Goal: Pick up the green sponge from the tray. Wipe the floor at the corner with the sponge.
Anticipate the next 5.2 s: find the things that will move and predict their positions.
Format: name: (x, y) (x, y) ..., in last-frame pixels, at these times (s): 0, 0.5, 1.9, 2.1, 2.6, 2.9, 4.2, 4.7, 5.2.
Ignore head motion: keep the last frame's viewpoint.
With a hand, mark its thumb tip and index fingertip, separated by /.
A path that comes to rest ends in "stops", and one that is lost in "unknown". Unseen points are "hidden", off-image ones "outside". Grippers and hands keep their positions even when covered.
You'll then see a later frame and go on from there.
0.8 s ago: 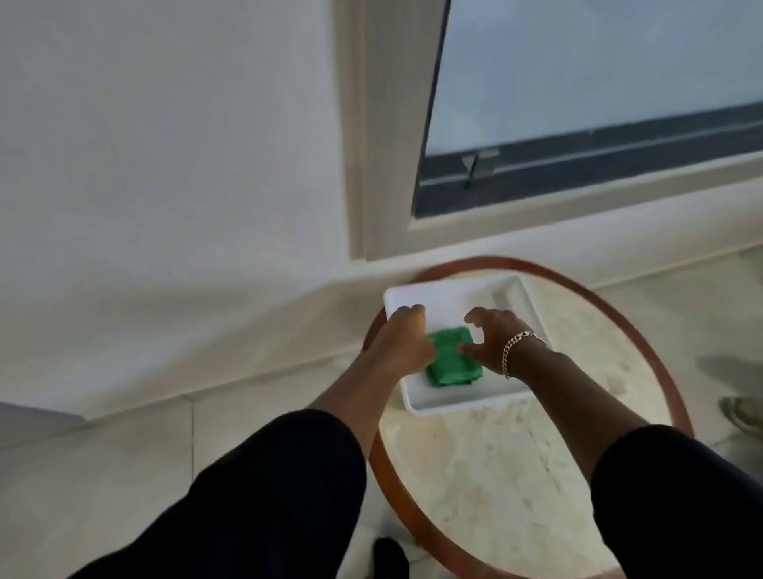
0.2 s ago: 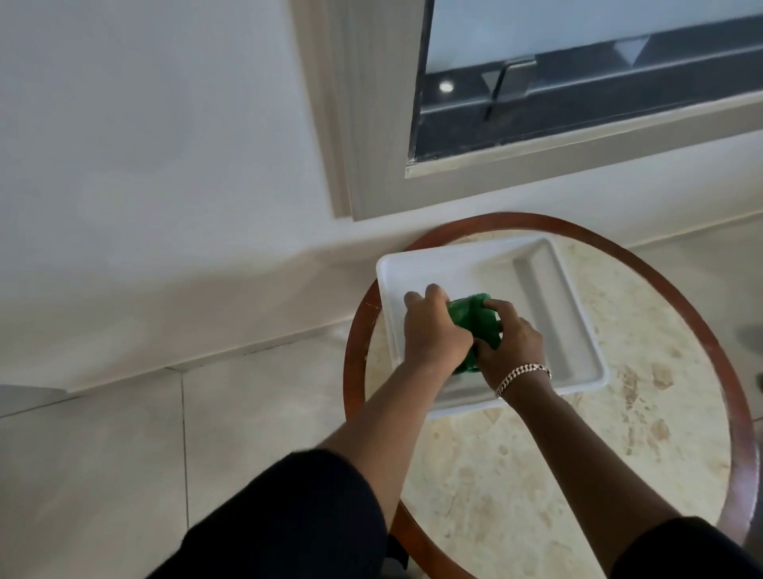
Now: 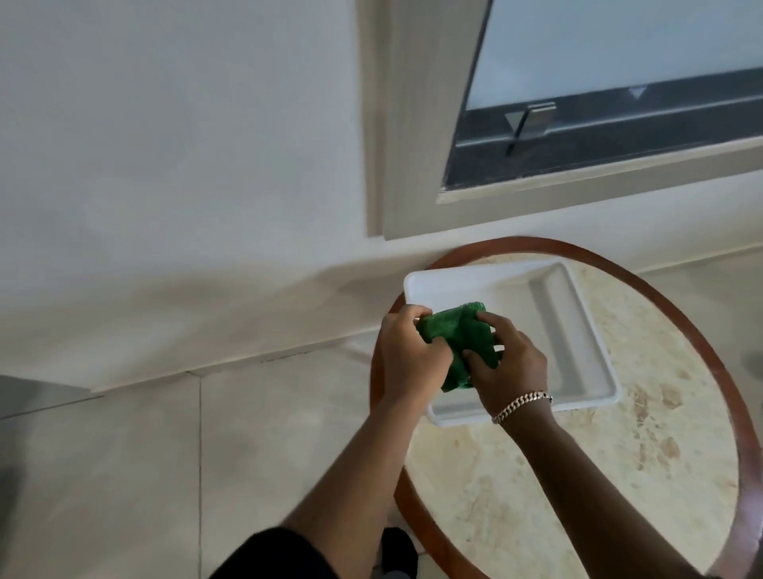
green sponge cloth: (459, 343) (265, 425) (320, 363) (286, 372) (294, 370) (282, 375) (272, 373) (263, 374) (323, 361)
left hand: (434, 343)/(435, 317) (250, 423)/(242, 410) (260, 400)/(242, 379) (260, 400)/(242, 378) (248, 404)/(229, 383) (241, 408)/(226, 385) stops
right hand: (466, 354)/(477, 315) (277, 430)/(285, 395) (311, 365)/(329, 352) (275, 375)/(292, 359) (281, 366)/(301, 355) (281, 374)/(292, 357) (269, 365)/(280, 362) (262, 366)/(270, 365) (321, 353)/(329, 354)

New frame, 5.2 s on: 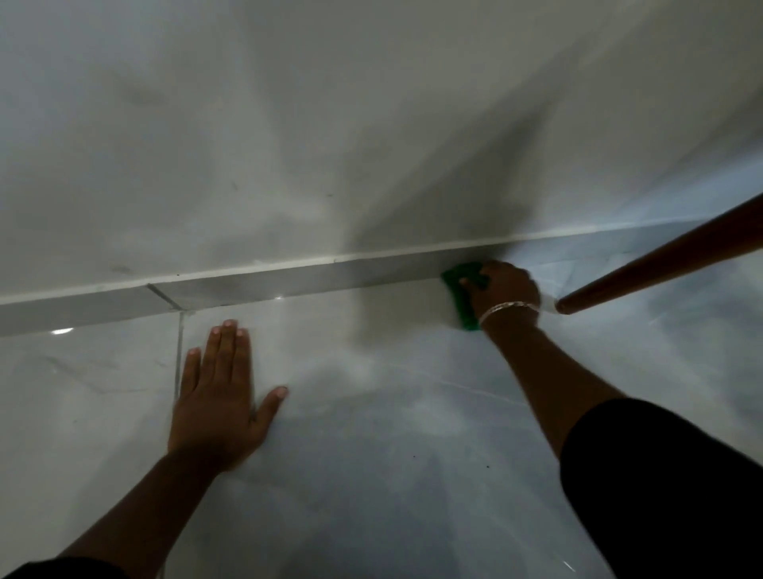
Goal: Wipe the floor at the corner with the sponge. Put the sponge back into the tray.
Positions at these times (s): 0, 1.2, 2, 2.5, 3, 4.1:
green sponge cloth: (470, 293) (277, 310) (313, 301) (268, 350) hidden hidden
left hand: (280, 387)/(241, 334) (287, 387)/(255, 333) (294, 378)/(254, 331) (250, 311)/(296, 323) unknown
right hand: (462, 277)/(474, 282) (259, 322)/(279, 310) (303, 312)/(325, 295) (271, 343)/(264, 321) unknown

